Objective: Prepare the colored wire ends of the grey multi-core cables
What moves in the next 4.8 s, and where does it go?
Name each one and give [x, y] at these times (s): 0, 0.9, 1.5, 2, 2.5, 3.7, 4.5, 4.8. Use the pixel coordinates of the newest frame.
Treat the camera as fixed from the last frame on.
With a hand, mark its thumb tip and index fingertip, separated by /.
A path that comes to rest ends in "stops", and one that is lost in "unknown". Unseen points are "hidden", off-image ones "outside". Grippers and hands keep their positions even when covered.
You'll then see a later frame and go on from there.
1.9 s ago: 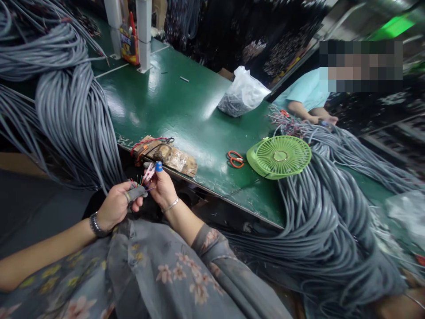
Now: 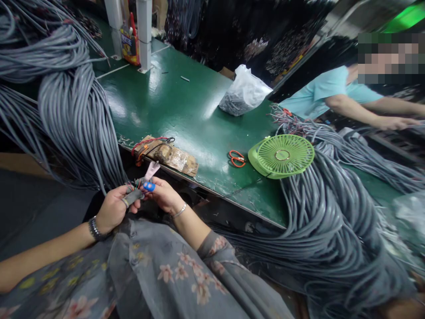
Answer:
left hand: [143, 194]/[138, 200] [146, 189]/[141, 193] [147, 191]/[143, 194] [143, 196]/[139, 199] [149, 203]/[142, 210] [142, 193]/[143, 204] [145, 190]/[140, 198] [146, 188]/[143, 198]
right hand: [141, 185]/[142, 185] [153, 168]/[149, 174] [157, 154]/[145, 167] [152, 186]/[150, 192] [144, 188]/[148, 192] [141, 187]/[148, 191] [156, 163]/[152, 175] [157, 156]/[143, 169]

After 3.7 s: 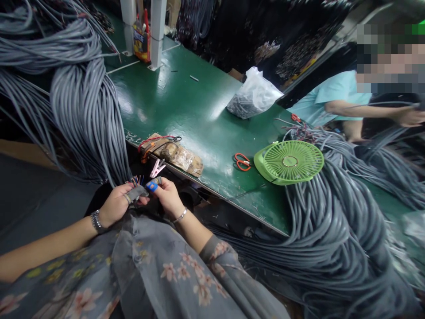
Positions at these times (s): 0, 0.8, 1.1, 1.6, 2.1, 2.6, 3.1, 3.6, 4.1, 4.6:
left hand: [146, 190]/[146, 201] [149, 187]/[144, 194] [151, 185]/[147, 195] [152, 187]/[146, 196] [151, 185]/[144, 195] [150, 186]/[144, 195] [149, 191]/[143, 198] [149, 186]/[140, 198] [151, 188]/[141, 199] [141, 187]/[138, 193]
right hand: [145, 184]/[151, 188] [162, 160]/[156, 173] [162, 154]/[148, 165] [164, 154]/[149, 165] [159, 155]/[150, 164] [163, 155]/[149, 165] [165, 155]/[151, 164] [157, 157]/[150, 164] [160, 157]/[151, 165] [159, 158]/[152, 168]

